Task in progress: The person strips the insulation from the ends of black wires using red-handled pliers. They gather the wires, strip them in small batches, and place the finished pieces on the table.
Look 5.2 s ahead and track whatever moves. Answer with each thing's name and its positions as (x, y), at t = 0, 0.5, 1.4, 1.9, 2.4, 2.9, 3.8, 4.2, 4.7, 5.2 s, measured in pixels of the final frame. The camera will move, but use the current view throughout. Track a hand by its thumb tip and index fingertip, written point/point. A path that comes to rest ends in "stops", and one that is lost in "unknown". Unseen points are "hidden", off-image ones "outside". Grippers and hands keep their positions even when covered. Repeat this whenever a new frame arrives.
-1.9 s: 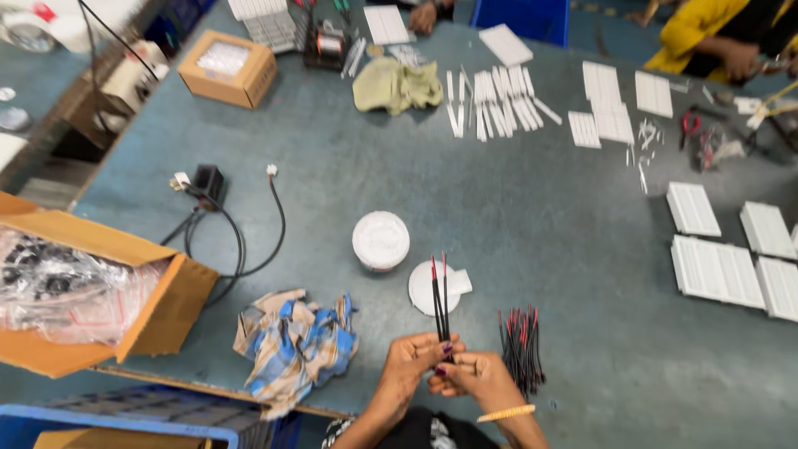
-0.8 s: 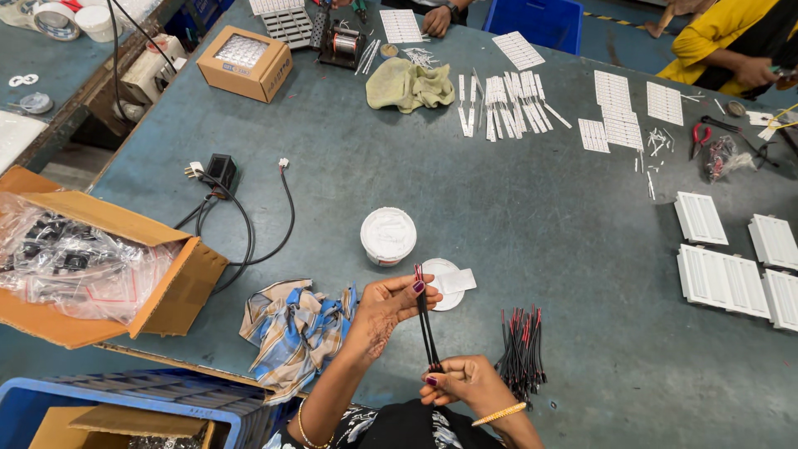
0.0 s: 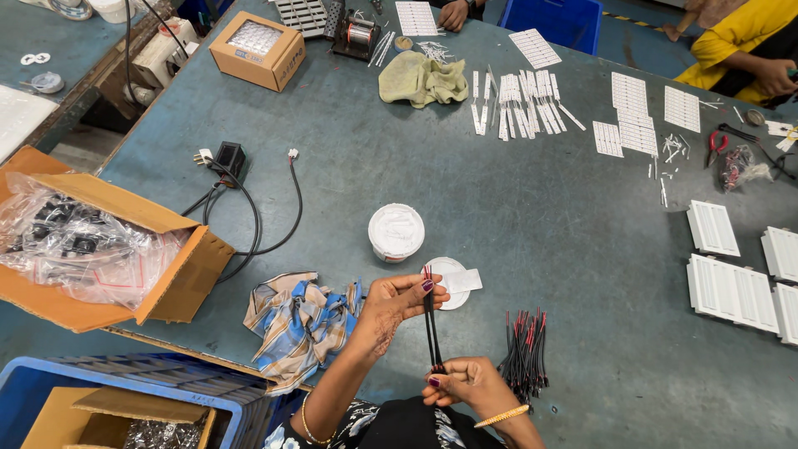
red-handled pliers: hidden hidden (405, 90) (405, 90) (405, 90) (483, 167) (458, 319) (462, 327) (454, 338) (448, 343)
small bunch of black wires with red tips: (431, 324) (436, 317) (424, 335) (418, 331) (435, 309) (399, 313) (410, 349) (402, 359) stops
left hand: (424, 282)/(438, 279) (429, 274)/(444, 276) (450, 311)/(455, 315) (436, 305)/(442, 310) (426, 313)/(432, 315) (421, 290)/(427, 297) (430, 331)/(437, 339) (428, 335)/(435, 344) (428, 339)/(438, 340) (429, 344)/(443, 333)
right hand: (436, 373)/(428, 380) (439, 365)/(431, 370) (459, 306)/(453, 300) (469, 205)/(464, 203) (425, 147)/(412, 138) (505, 227)/(504, 225) (454, 360)/(464, 331) (467, 368)/(457, 365) (458, 383)/(453, 382) (458, 387)/(449, 388)

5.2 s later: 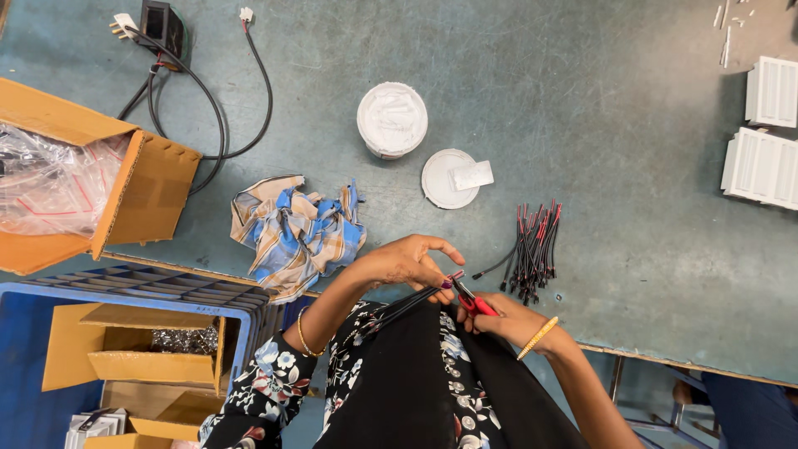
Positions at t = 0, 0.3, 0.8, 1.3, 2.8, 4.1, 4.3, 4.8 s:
red-handled pliers: (471, 299) (469, 299) (467, 299) (464, 297) (450, 251) (472, 252) stops
small bunch of black wires with red tips: (411, 302) (410, 301) (411, 298) (411, 295) (381, 249) (376, 239) stops
single black wire with red tip: hidden hidden hidden hidden hidden (373, 232) (382, 247) (387, 264)
left hand: (443, 282)/(460, 266) (443, 283)/(460, 277) (441, 282)/(459, 278) (441, 279)/(458, 275) (414, 222)/(415, 224) (364, 173)/(370, 177) (380, 190)/(384, 192) (399, 256)/(403, 254)
right hand: (474, 326)/(463, 324) (476, 323)/(466, 327) (473, 318)/(466, 330) (467, 313)/(469, 329) (449, 258)/(463, 241) (552, 254)/(553, 247) (527, 248)/(541, 258) (527, 257)/(538, 259)

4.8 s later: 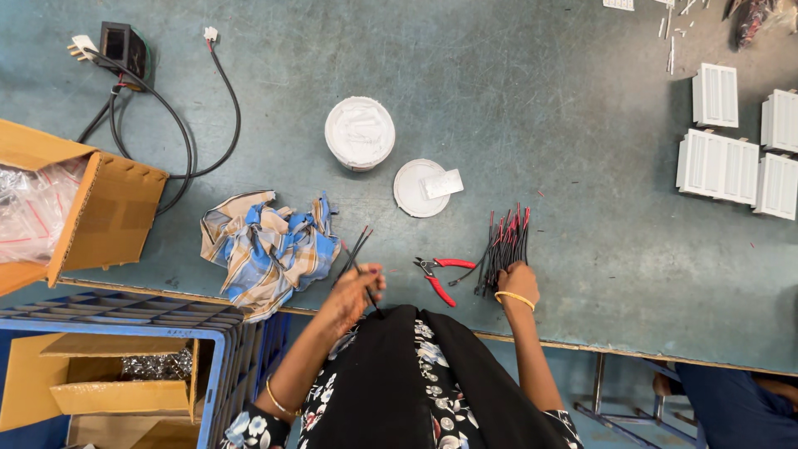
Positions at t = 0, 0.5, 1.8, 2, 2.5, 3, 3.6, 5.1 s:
small bunch of black wires with red tips: (512, 258) (518, 263) (443, 260) (426, 263) (420, 261) (417, 262) (412, 267) (416, 271)
single black wire with red tip: (363, 281) (374, 254) (412, 258) (411, 261) hidden hidden hidden hidden
left hand: (374, 273)/(379, 270) (377, 251)/(392, 251) (419, 258)/(432, 259) (420, 259)/(431, 260) (425, 263)/(436, 263) (419, 258)/(432, 263) (410, 258)/(425, 259) (416, 280)/(436, 281)
right hand: (500, 268)/(510, 269) (514, 267)/(508, 270) (446, 278)/(435, 275) (433, 280)/(423, 281) (421, 287)/(419, 288) (422, 288)/(421, 298) (416, 298)/(404, 302) (423, 303)/(421, 309)

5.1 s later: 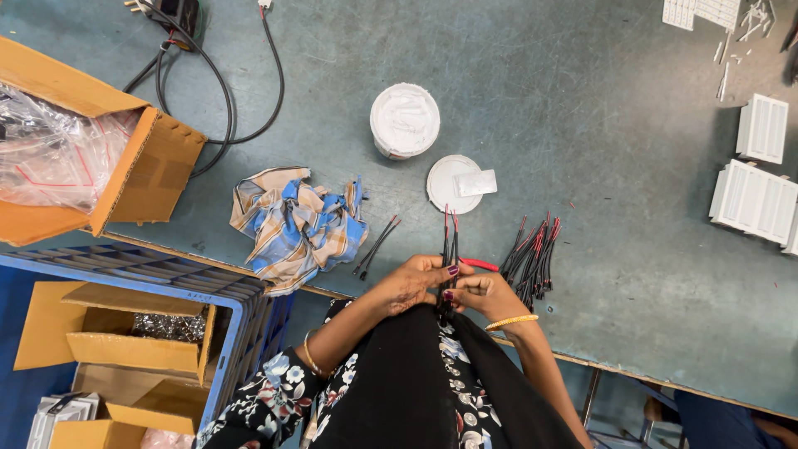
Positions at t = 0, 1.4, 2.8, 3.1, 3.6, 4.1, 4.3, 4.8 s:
left hand: (452, 270)/(469, 273) (452, 286)/(467, 288) (455, 276)/(466, 278) (453, 275)/(464, 276) (446, 265)/(457, 265) (447, 265)/(459, 265) (447, 267)/(459, 267) (449, 271)/(461, 267)
right hand: (451, 294)/(448, 300) (459, 304)/(453, 300) (462, 291)/(459, 284) (460, 291)/(457, 282) (462, 302)/(457, 293) (465, 300)/(453, 293) stops

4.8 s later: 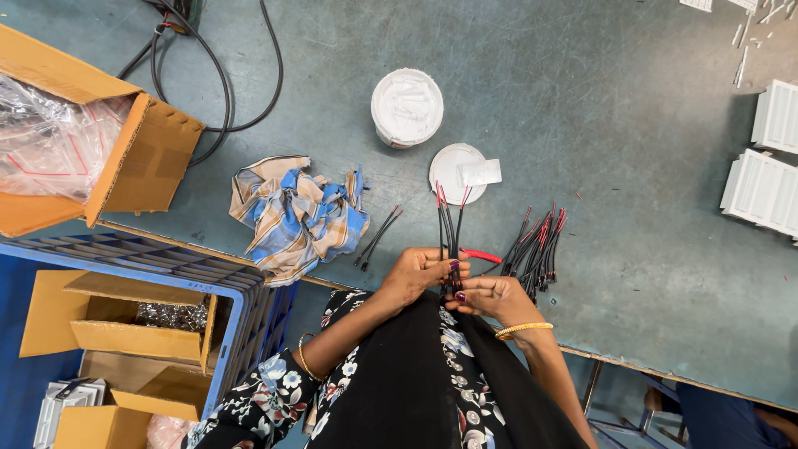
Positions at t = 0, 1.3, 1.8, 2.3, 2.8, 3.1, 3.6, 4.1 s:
right hand: (464, 294)/(453, 289) (459, 293)/(451, 292) (461, 293)/(452, 293) (462, 292)/(453, 289) (458, 296)/(446, 294) (455, 296)/(442, 293) (450, 294)/(439, 292) (441, 291)/(436, 292)

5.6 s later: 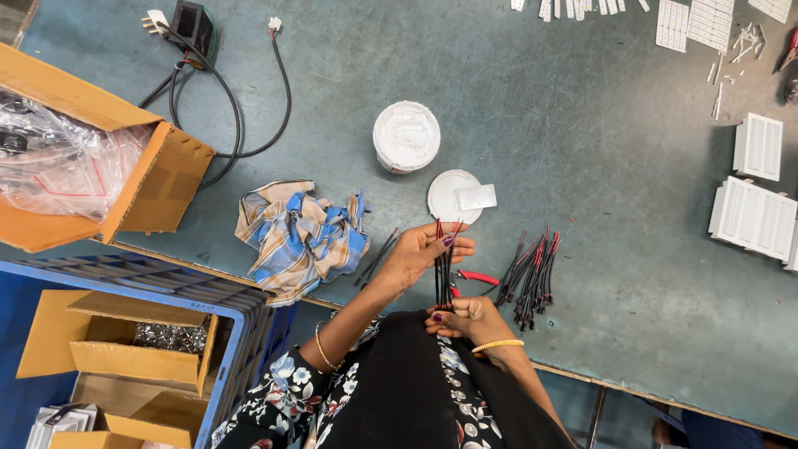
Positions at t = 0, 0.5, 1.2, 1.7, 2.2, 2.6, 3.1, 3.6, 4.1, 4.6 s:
small bunch of black wires with red tips: (444, 269) (446, 270) (444, 269) (443, 268) (442, 265) (441, 267) (441, 266) (442, 265) (453, 278) (445, 286)
left hand: (451, 235)/(466, 226) (457, 240)/(469, 234) (454, 233)/(451, 233) (451, 245)/(457, 242) (446, 235)/(458, 241) (446, 234)/(456, 235) (448, 238)/(461, 244) (452, 236)/(467, 245) (488, 258)/(491, 272) (478, 276)/(480, 297)
right hand: (439, 313)/(430, 312) (440, 312)/(431, 312) (440, 311)/(431, 312) (440, 312)/(432, 313) (441, 311)/(432, 311) (441, 311)/(432, 310) (440, 310)/(432, 310) (438, 312)/(429, 309) (494, 253)/(484, 235) (492, 258)/(482, 252)

